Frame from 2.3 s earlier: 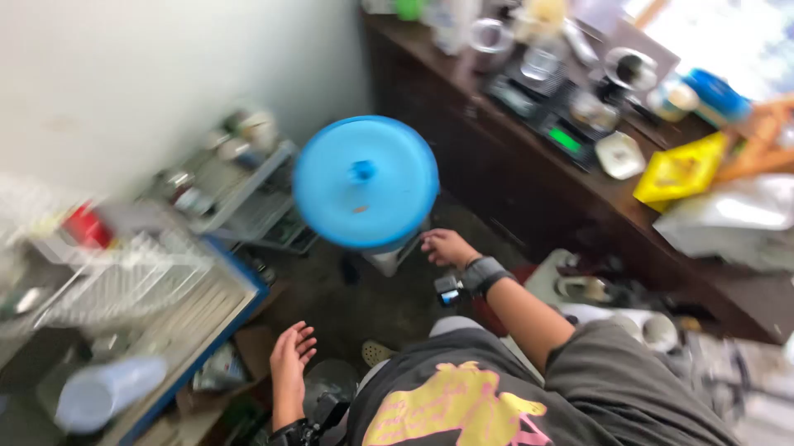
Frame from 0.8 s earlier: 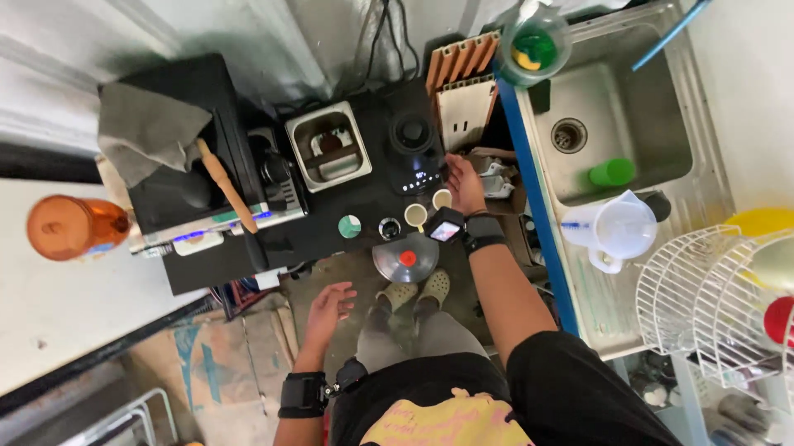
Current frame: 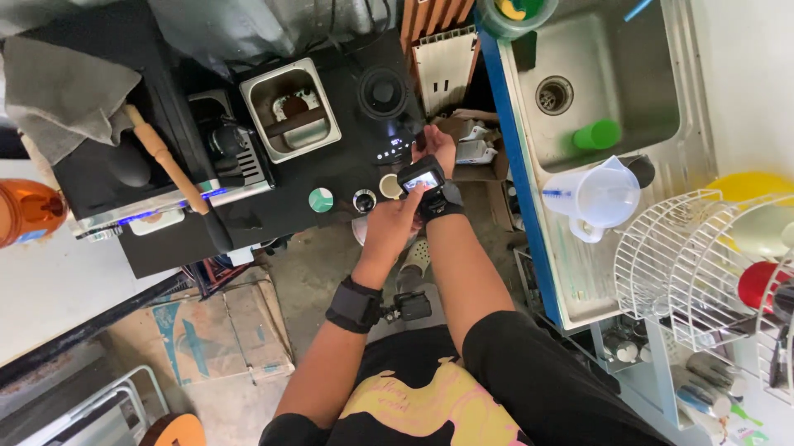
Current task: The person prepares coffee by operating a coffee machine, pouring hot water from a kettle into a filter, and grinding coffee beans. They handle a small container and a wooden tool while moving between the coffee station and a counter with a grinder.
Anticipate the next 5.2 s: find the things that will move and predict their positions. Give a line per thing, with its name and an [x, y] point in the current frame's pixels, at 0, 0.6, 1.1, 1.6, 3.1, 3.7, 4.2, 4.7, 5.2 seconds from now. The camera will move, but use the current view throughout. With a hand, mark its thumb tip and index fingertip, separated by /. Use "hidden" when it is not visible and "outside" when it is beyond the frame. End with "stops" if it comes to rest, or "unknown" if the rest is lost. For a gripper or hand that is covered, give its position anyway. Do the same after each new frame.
left hand: [421, 192]/[417, 223] [400, 183]/[419, 210] [399, 185]/[419, 213] [397, 186]/[421, 213] [355, 201]/[418, 212] [328, 193]/[367, 178] [317, 178]/[356, 160] [297, 195]/[342, 177] [292, 200]/[342, 187]
right hand: [443, 131]/[435, 126] [441, 131]/[433, 124] [439, 132]/[433, 124] [442, 134]/[434, 127] [429, 110]/[417, 109] [416, 91]/[423, 85] [418, 112]/[415, 121] [417, 109]/[410, 134] [412, 118]/[418, 137]

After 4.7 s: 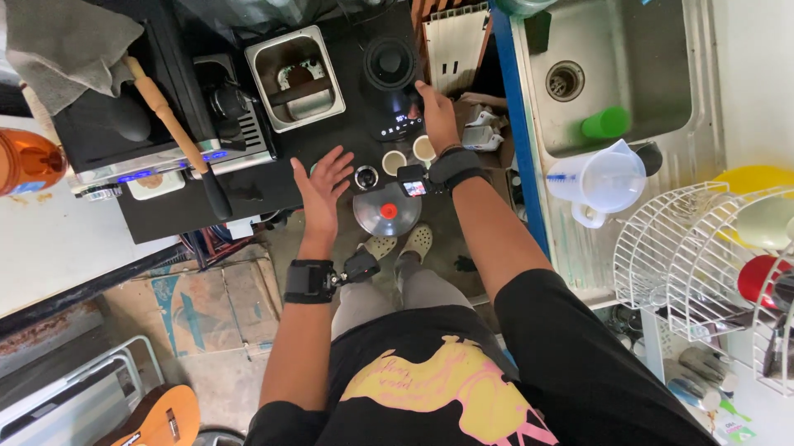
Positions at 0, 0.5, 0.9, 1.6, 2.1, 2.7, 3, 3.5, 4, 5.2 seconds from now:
black gooseneck kettle: [390, 67] [390, 67] [388, 64] [411, 39] [479, 91] [565, 222] [595, 304] outside outside outside
left hand: [295, 162]/[341, 149] [289, 167]/[341, 158] [285, 184]/[340, 178] [271, 202]/[324, 198] [310, 171]/[356, 176] [408, 167]/[450, 182] [463, 198]/[494, 220] [554, 297]/[560, 315] [599, 422]/[596, 427] outside
right hand: [422, 83]/[414, 109] [416, 93]/[421, 113] [417, 88]/[418, 110] [443, 68]/[444, 94] [510, 115]/[504, 142] [571, 239]/[551, 254] [587, 314]/[568, 311] [596, 439]/[573, 426] outside outside

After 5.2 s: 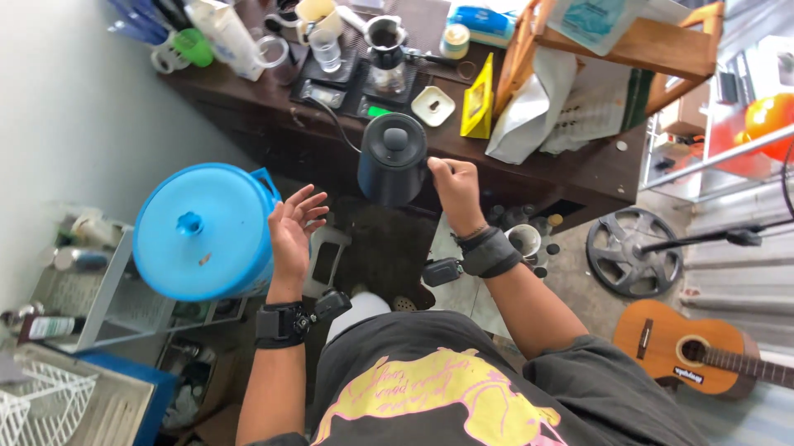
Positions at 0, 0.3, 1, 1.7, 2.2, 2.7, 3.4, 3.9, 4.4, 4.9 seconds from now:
black gooseneck kettle: [393, 157] [446, 145] [445, 77] [428, 68] [425, 63] [420, 56] [427, 55] [429, 69] [416, 70] [410, 57]
left hand: [279, 202]/[313, 186] [316, 164]/[346, 157] [426, 76]/[440, 22] [416, 57]/[426, 24] [414, 54]/[423, 29] [411, 49]/[420, 26] [417, 46]/[429, 25] [419, 59]/[430, 39] [409, 56]/[417, 39] [403, 43]/[411, 26]
right hand: [432, 160]/[443, 187] [486, 152]/[493, 180] [483, 111]/[485, 133] [463, 99]/[468, 114] [456, 91]/[461, 106] [449, 82]/[456, 100] [456, 82]/[461, 99] [459, 99]/[462, 115] [447, 96]/[453, 113] [441, 84]/[446, 105]

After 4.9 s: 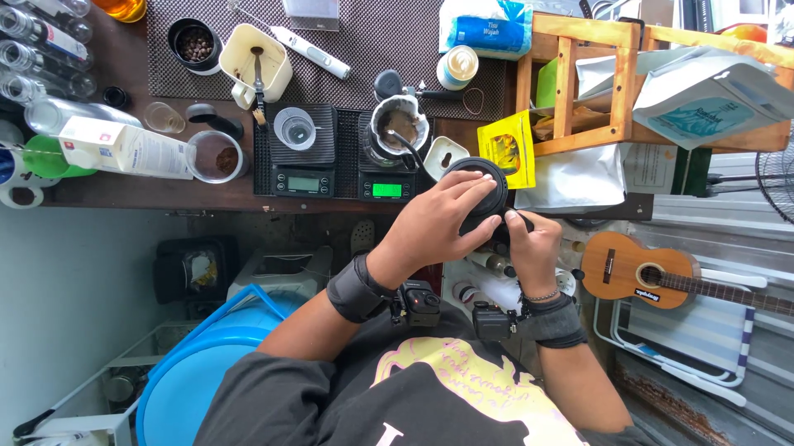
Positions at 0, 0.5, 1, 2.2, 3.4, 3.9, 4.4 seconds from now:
black gooseneck kettle: [473, 192] [479, 178] [488, 182] [480, 202] [500, 205] [490, 205] [483, 190]
left hand: [495, 223]/[491, 183] [499, 209]/[496, 169] [511, 212]/[510, 173] [502, 235]/[499, 195] [523, 235]/[522, 198] [515, 237]/[509, 202] [507, 224]/[501, 184]
right hand: [511, 213]/[513, 228] [516, 201]/[518, 215] [525, 206]/[525, 218] [520, 222]/[516, 224] [540, 224]/[534, 236] [532, 224]/[527, 233] [525, 209]/[523, 229]

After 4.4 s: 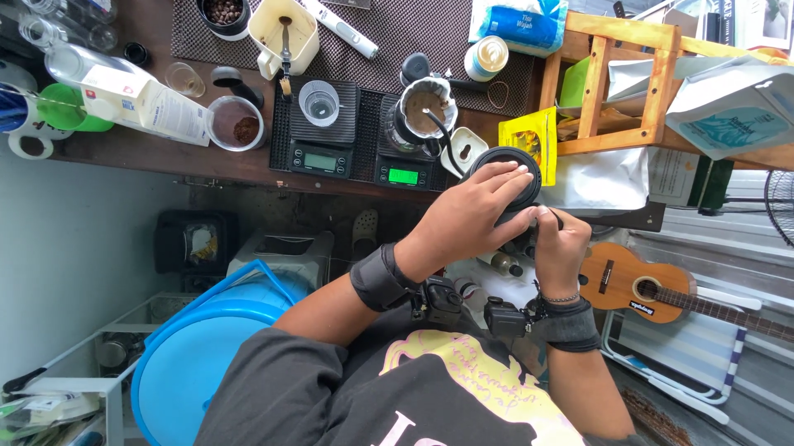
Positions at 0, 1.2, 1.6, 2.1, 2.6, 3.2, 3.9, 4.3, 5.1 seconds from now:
black gooseneck kettle: [505, 182] [517, 196] [517, 189] [522, 191] [521, 200] [513, 193] [523, 189] [538, 205] [509, 315]
left hand: [531, 217]/[527, 176] [547, 228]/[545, 191] [545, 221]/[542, 183] [549, 223]/[548, 184] [550, 231]/[547, 196] [544, 224]/[538, 189] [579, 239]/[579, 197] [474, 212]/[477, 190] [311, 425]/[297, 407]
right hand: [544, 206]/[539, 226] [558, 222]/[548, 243] [557, 215]/[546, 239] [564, 217]/[551, 235] [561, 226]/[556, 250] [555, 218]/[545, 244] [585, 225]/[574, 248] [597, 240]/[591, 266] [557, 328]/[558, 346]

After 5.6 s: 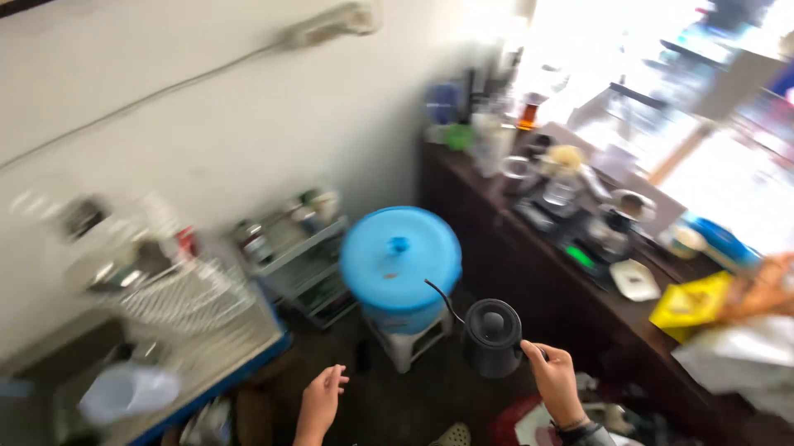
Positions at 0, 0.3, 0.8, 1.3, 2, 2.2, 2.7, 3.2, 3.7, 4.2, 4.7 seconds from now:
black gooseneck kettle: [493, 336] [372, 367] outside outside outside outside outside outside outside hidden hidden
left hand: [336, 366]/[339, 367] outside outside outside outside outside outside outside outside [288, 342]/[297, 323] [411, 243]/[422, 233]
right hand: [525, 343]/[522, 359] [416, 354]/[422, 373] [214, 429]/[228, 441] outside outside outside outside outside [218, 392]/[212, 396] [346, 283]/[333, 282] [493, 227]/[478, 221]

